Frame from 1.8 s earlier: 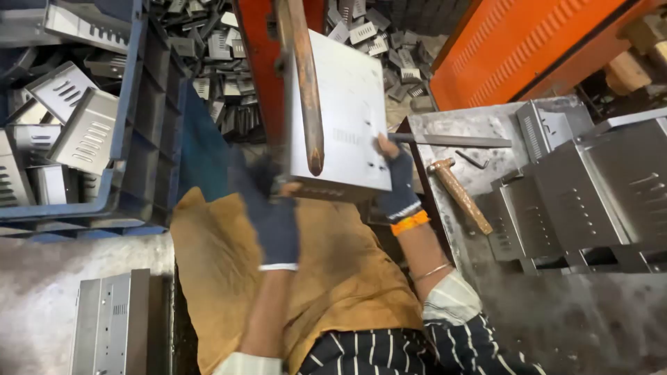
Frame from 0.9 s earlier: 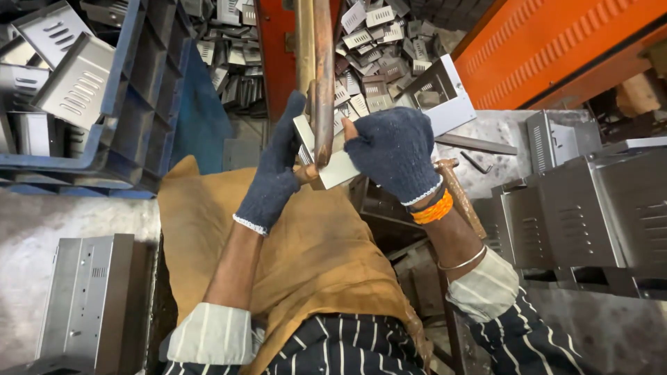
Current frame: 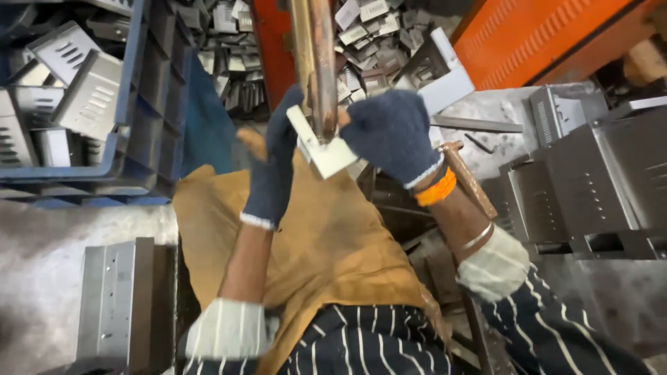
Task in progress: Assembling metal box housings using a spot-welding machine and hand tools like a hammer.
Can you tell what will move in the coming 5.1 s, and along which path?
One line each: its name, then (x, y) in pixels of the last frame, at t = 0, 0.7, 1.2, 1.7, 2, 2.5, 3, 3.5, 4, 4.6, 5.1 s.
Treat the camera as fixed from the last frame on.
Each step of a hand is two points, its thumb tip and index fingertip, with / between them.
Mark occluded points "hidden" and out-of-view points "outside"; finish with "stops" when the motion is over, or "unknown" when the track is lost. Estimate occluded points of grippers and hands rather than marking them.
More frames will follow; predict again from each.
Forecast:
vented sheet-metal box housing: (380, 109) (250, 157) (253, 109) (252, 105) (257, 110) (260, 92) (251, 138) (297, 217) (658, 291) outside outside
left hand: (267, 126)/(297, 97) (303, 158)/(286, 180) (314, 119)/(293, 127) (310, 124)/(298, 119) (307, 128)/(295, 126) (314, 110)/(306, 106) (312, 155)/(297, 152) (380, 223)/(360, 231) outside (590, 293)/(642, 275) (550, 238)/(549, 207)
right hand: (344, 126)/(360, 127) (379, 156)/(373, 137) (328, 158)/(350, 97) (331, 159)/(345, 101) (340, 157)/(354, 111) (378, 109)/(347, 89) (346, 170)/(352, 120) (413, 235)/(402, 170) outside outside (546, 266)/(558, 259)

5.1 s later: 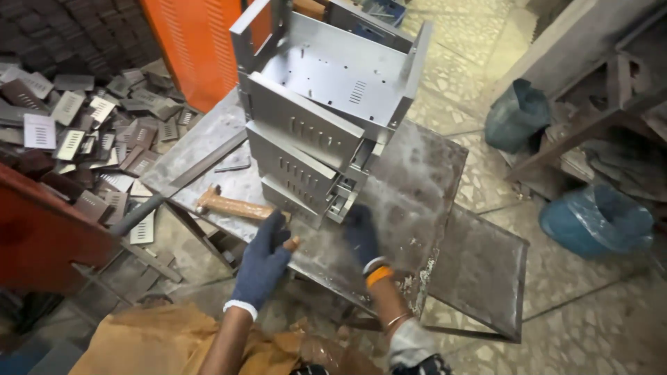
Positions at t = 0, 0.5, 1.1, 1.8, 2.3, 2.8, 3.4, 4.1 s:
vented sheet-metal box housing: (333, 73) (343, 74) (369, 59) (374, 53) (384, 60) stops
stack of vented metal housings: (307, 172) (318, 154) (321, 149) (328, 142) (338, 150) stops
wooden-handled hammer: (240, 207) (240, 207) (240, 207) (240, 207) (240, 207) (240, 207) (240, 207) (231, 223)
flat file with dark handle: (182, 179) (182, 179) (182, 179) (182, 179) (182, 179) (205, 192) (170, 179) (203, 183)
U-shaped vented metal tray: (273, 96) (273, 96) (273, 96) (273, 96) (273, 96) (278, 100) (231, 137) (196, 154)
left hand: (295, 241)/(277, 213) (308, 202)/(285, 174) (316, 206)/(299, 175) (319, 196)/(300, 165) (192, 197)/(181, 186) (163, 245)/(148, 244) (126, 237)/(115, 236) (153, 234)/(145, 222)
right hand: (348, 221)/(349, 207) (315, 214)/(366, 193) (333, 204)/(370, 187) (333, 201)/(367, 195) (240, 127)/(251, 98) (257, 113)/(270, 111) (233, 150)/(243, 144) (222, 215)/(226, 193)

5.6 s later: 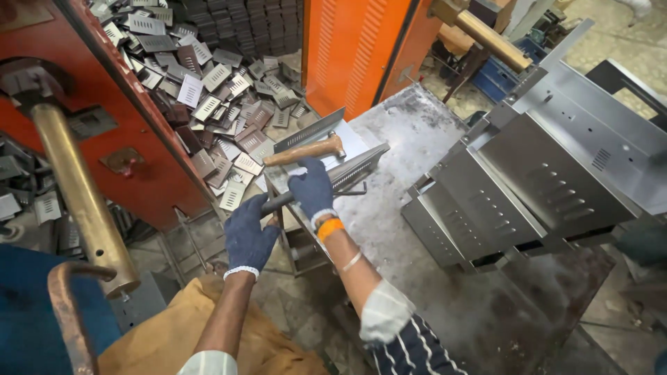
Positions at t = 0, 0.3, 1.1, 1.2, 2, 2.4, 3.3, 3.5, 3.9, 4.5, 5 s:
vented sheet-metal box housing: (584, 141) (584, 141) (608, 136) (604, 133) (606, 94) (619, 100) (550, 108) stops
stack of vented metal housings: (479, 208) (479, 208) (480, 198) (476, 197) (482, 159) (502, 159) (484, 158) stops
wooden-handled hammer: (304, 152) (298, 146) (298, 146) (298, 146) (298, 146) (298, 146) (298, 146) (298, 146) (298, 146) (298, 146) (303, 184)
flat file with dark handle: (318, 181) (321, 175) (321, 175) (321, 175) (321, 175) (321, 175) (315, 183) (310, 180) (310, 180) (310, 180) (323, 199)
black hex key: (352, 193) (352, 193) (352, 193) (352, 193) (352, 193) (352, 193) (348, 228) (339, 232) hidden hidden hidden
U-shaped vented metal tray: (323, 156) (323, 156) (323, 156) (323, 156) (323, 156) (323, 156) (323, 156) (323, 156) (323, 156) (317, 161) (319, 177)
left hand: (276, 222)/(264, 195) (308, 223)/(308, 194) (435, 234)/(435, 191) (431, 238)/(430, 197) (412, 243)/(410, 205) (372, 229)/(368, 194) (275, 225)/(264, 202) (268, 222)/(251, 203) (233, 263)/(231, 259) (268, 232)/(251, 208) (284, 229)/(264, 213)
right hand: (290, 175)/(297, 162) (392, 232)/(402, 224) (450, 244)/(483, 244) (448, 234)/(492, 236) (456, 201)/(500, 201) (462, 207)/(499, 206) (355, 230)/(356, 229) (345, 240)/(347, 236) (298, 277)/(293, 275) (327, 175)/(348, 174) (352, 192)/(350, 179)

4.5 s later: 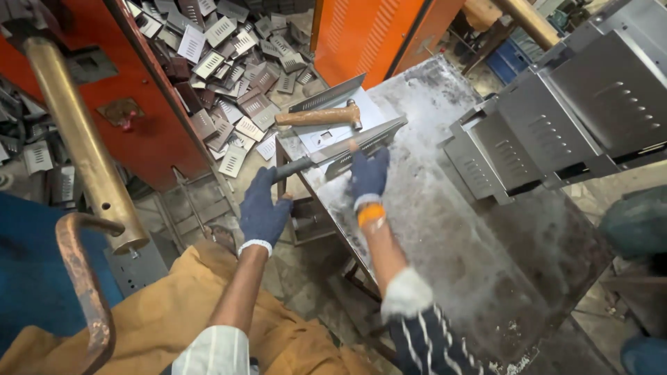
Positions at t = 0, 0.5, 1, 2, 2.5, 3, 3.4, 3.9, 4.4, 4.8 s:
wooden-handled hammer: (318, 117) (323, 150) (318, 160) (319, 155) (319, 155) (315, 156) (300, 196) stops
flat file with dark handle: (336, 150) (348, 166) (346, 157) (318, 181) (316, 176) (317, 192) (295, 207) stops
U-shaped vented metal tray: (339, 127) (339, 144) (327, 139) (327, 137) (327, 136) (324, 136) (324, 148) stops
left hand: (288, 196)/(271, 168) (304, 193)/(283, 175) (324, 191)/(308, 174) (304, 185)/(297, 172) (326, 186)/(307, 163) (314, 189)/(299, 167) (286, 239)/(284, 223) outside outside outside
right hand: (354, 141)/(373, 143) (375, 162)/(373, 148) (364, 133)/(349, 118) (335, 205)/(340, 197) (335, 202)/(345, 193) (331, 185)/(336, 162) (329, 199)/(337, 178) outside outside outside

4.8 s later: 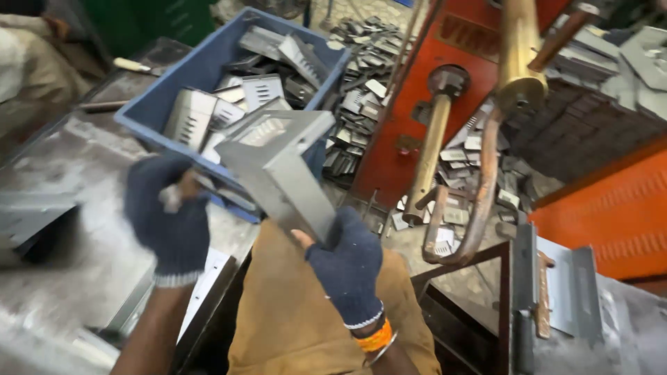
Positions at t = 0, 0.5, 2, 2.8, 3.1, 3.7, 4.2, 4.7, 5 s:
perforated sheet-metal box housing: (283, 172) (328, 185) (528, 243) (480, 263) (481, 261) (494, 201) (497, 195) (499, 218) (501, 221)
small louvered metal end panel: (261, 112) (268, 116) (338, 233) (394, 269) (401, 261) (415, 206) (415, 203) (445, 272) (462, 284)
left hand: (193, 169)/(184, 163) (273, 138)/(271, 141) (341, 244)/(357, 240) (380, 264)/(387, 279) (395, 262)/(407, 263) (443, 244)/(407, 192) (443, 243)/(406, 190) (412, 222)/(411, 191) (432, 239)/(446, 221)
right hand: (292, 235)/(328, 217) (333, 232)/(361, 230) (539, 278)/(528, 257) (466, 305)/(471, 283) (470, 311)/(483, 291) (480, 244)/(482, 224) (485, 236)/(487, 218) (528, 263)/(520, 233) (539, 252)/(524, 230)

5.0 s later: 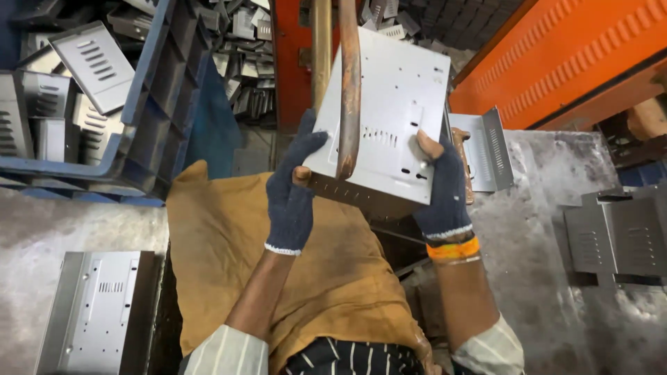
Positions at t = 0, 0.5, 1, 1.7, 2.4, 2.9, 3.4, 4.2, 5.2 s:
perforated sheet-metal box housing: (380, 117) (383, 116) (389, 103) (366, 93) (360, 103) (324, 98) (342, 138) (395, 140) (320, 231)
small louvered metal end panel: (363, 196) (367, 195) (372, 194) (384, 180) hidden hidden (317, 194) (318, 165) (314, 228)
left hand: (306, 166)/(326, 138) (316, 171)/(331, 141) (313, 174)/(327, 156) (351, 190)/(329, 148) (313, 192)/(294, 145) (258, 188)/(253, 163) (306, 182)/(271, 158) (332, 185)/(318, 121) (258, 222)/(263, 216)
right hand: (425, 136)/(411, 117) (426, 133)/(412, 112) (423, 135)/(423, 98) (416, 100)/(401, 86) (404, 126)/(401, 104) (367, 128)/(359, 97) (386, 156)/(388, 134) (358, 142)/(373, 161) (378, 203)/(379, 223)

